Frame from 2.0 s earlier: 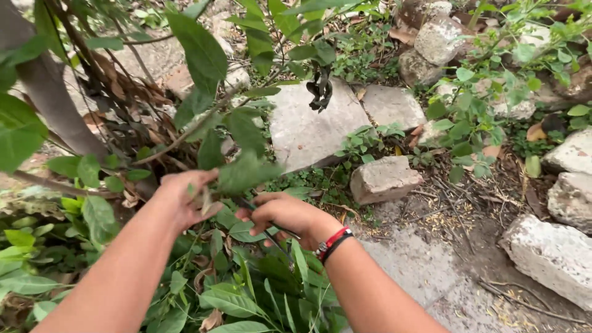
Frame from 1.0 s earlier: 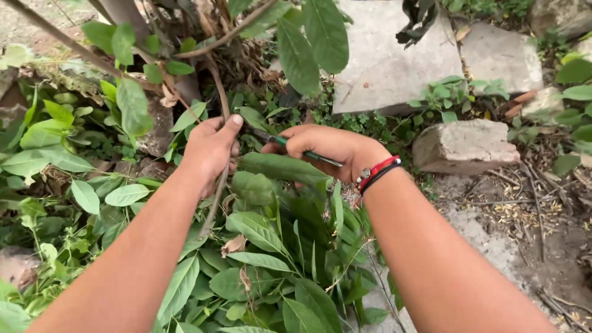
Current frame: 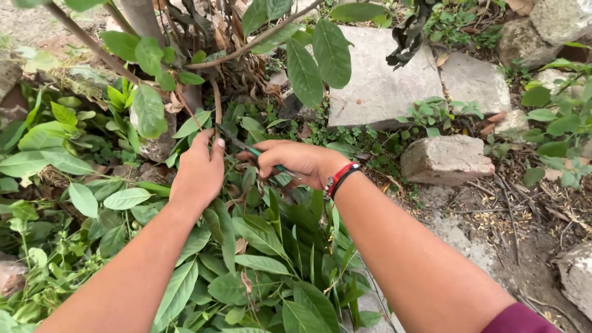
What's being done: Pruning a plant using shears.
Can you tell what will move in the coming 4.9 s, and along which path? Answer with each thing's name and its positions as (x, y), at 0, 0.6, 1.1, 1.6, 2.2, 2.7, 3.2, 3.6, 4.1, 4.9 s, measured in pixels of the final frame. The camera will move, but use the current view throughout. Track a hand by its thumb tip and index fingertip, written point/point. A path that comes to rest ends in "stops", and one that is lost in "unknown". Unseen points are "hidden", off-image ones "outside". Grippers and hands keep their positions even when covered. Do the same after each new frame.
pruning shears with green and black handles: (253, 152) (246, 151) (251, 150) (243, 140) (240, 143) (228, 134) (258, 135) (284, 144) (234, 128) (245, 117)
woody branch with few leaves: (215, 143) (213, 136) (209, 168) (187, 173) (167, 142) (152, 159) (175, 146) (183, 148) (187, 157) (187, 158)
left hand: (219, 141)/(211, 133) (217, 137)/(213, 145) (210, 138)/(216, 140) (205, 143)/(218, 138) (194, 120)/(207, 121) (187, 119)/(199, 127) (202, 111)/(199, 118) (203, 114)/(196, 109) (203, 109)/(207, 95) (200, 113)/(200, 91)
right hand: (262, 172)/(239, 161) (255, 173)/(241, 163) (263, 169)/(253, 151) (255, 162)/(257, 170) (245, 161)/(228, 153) (237, 159)/(244, 156) (258, 159)/(228, 149) (276, 182)/(267, 178) (245, 165)/(250, 158) (264, 153)/(266, 150)

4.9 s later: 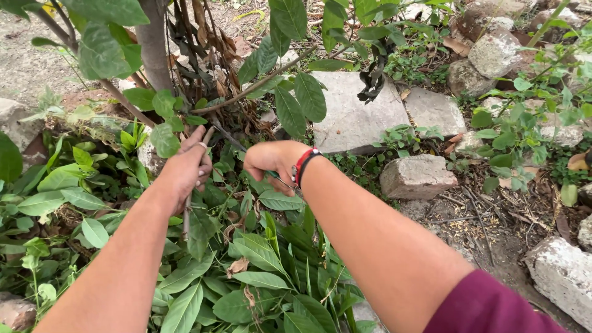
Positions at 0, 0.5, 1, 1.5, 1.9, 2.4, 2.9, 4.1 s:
pruning shears with green and black handles: (240, 148) (241, 147) (239, 146) (257, 151) (269, 157) (273, 160) (262, 160) (265, 156)
woody branch with few leaves: (191, 185) (189, 191) (197, 187) (198, 190) (258, 196) stops
long leafy branch: (270, 76) (270, 76) (270, 76) (270, 76) (272, 83) (278, 71) (273, 77) (278, 107)
left hand: (202, 147)/(202, 129) (210, 150)/(215, 129) (211, 147)/(216, 130) (197, 158)/(207, 140) (218, 121)/(207, 122) (229, 93)/(221, 103) (196, 91)/(166, 73) (236, 102)/(229, 105)
right hand: (258, 177)/(260, 175) (258, 175)/(274, 168) (256, 177)/(250, 175) (267, 185)/(260, 179) (273, 186)/(274, 186) (278, 190)/(283, 190) (270, 191)/(273, 191) (268, 184)/(275, 187)

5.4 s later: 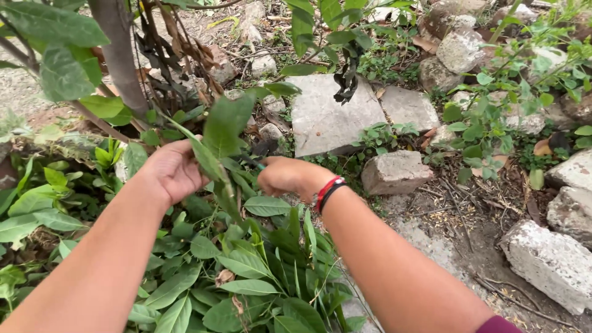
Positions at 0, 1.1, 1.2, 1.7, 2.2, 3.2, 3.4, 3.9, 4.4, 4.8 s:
pruning shears with green and black handles: (254, 164) (270, 165) (270, 170) (270, 171) (271, 163) (256, 158) (251, 165) (255, 160) (243, 174) (240, 170)
long leafy branch: (217, 162) (223, 156) (235, 148) (238, 153) (239, 158) (230, 167) (230, 172) (223, 174) (203, 182) (185, 207)
left hand: (198, 137)/(207, 140) (204, 140)/(205, 140) (210, 134)/(208, 132) (213, 127)/(220, 133) (208, 131)/(214, 131) (205, 135)/(214, 143) (204, 135)/(211, 145) (204, 136)/(208, 146) (187, 151)/(197, 150) (189, 161)/(194, 163)
right hand: (265, 189)/(256, 177) (291, 199)/(282, 167) (289, 202)/(277, 169) (288, 200)/(279, 166) (284, 181)/(279, 144) (263, 180)/(268, 149) (262, 177)/(262, 165) (255, 186)/(246, 177) (257, 198)/(253, 195) (272, 198)/(255, 173)

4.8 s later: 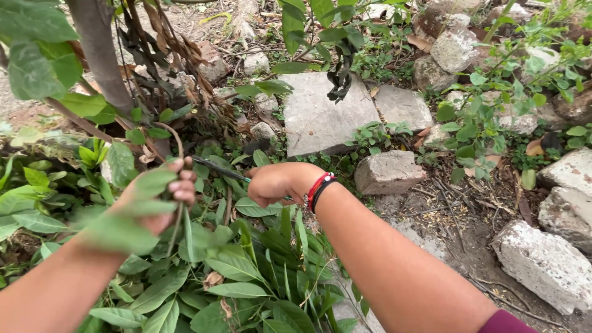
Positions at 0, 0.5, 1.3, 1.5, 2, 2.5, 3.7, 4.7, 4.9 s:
pruning shears with green and black handles: (233, 175) (224, 195) (217, 195) (210, 190) (210, 190) (214, 194) (210, 199) (227, 204) (226, 210)
long leafy branch: (176, 213) (168, 220) (166, 221) (165, 220) (163, 222) (154, 224) (174, 220) (194, 219) (188, 221)
left hand: (180, 165)/(185, 167) (171, 174)/(176, 185) (170, 177)/(173, 182) (167, 172)/(173, 184) (169, 171)/(179, 190) (166, 166)/(169, 182) (163, 173)/(190, 185) (184, 144)/(184, 132) (182, 147)/(184, 135)
right hand: (266, 203)/(248, 177) (247, 220)/(236, 214) (236, 220)/(238, 218) (229, 212)/(210, 206) (226, 212)/(197, 210) (234, 221)/(218, 209) (234, 223)/(228, 225) (232, 218)/(219, 204) (231, 222)/(219, 212)

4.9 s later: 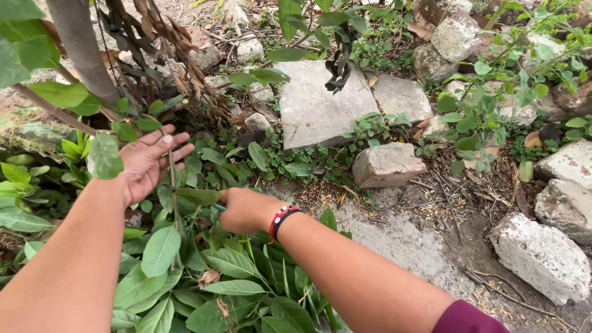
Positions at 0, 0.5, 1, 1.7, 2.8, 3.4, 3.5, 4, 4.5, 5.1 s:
pruning shears with green and black handles: (217, 205) (217, 206) (249, 206) (212, 159) (182, 145) (179, 147) (182, 147) (197, 151) (197, 151) (186, 161)
long leafy branch: (177, 219) (174, 221) (205, 307) stops
left hand: (168, 139)/(170, 126) (166, 142)/(174, 132) (166, 142)/(172, 133) (160, 144)/(163, 130) (156, 135)/(159, 157) (157, 137)/(152, 163) (160, 141)/(156, 162) (170, 149)/(176, 153) (164, 150)/(167, 154) (159, 152)/(164, 160)
right hand: (223, 218)/(210, 207) (217, 218)/(208, 207) (259, 228)/(250, 207) (237, 193)/(222, 156) (206, 163)/(200, 157) (212, 171)/(214, 175) (214, 170)/(208, 166) (225, 177)/(193, 150) (222, 181)/(194, 166) (210, 182)/(183, 162)

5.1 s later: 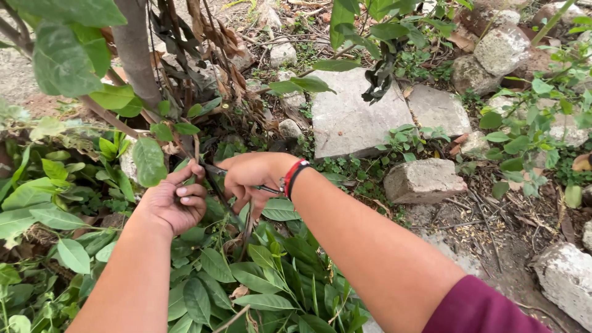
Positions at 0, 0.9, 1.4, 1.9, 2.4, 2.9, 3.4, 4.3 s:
pruning shears with green and black handles: (217, 173) (215, 181) (217, 175) (210, 172) (203, 173) (203, 173) (212, 170) (212, 171)
left hand: (190, 161)/(194, 169) (190, 159)/(189, 170) (195, 163)/(191, 172) (193, 162)/(188, 172) (191, 163)/(188, 155) (191, 166)/(196, 161) (194, 163)/(196, 156) (198, 143)/(188, 146)
right hand: (241, 197)/(213, 172) (225, 203)/(218, 193) (228, 208)/(233, 202) (223, 198)/(228, 191) (209, 205)/(215, 192) (209, 209)/(212, 179) (216, 202)/(231, 175) (224, 199)/(234, 173)

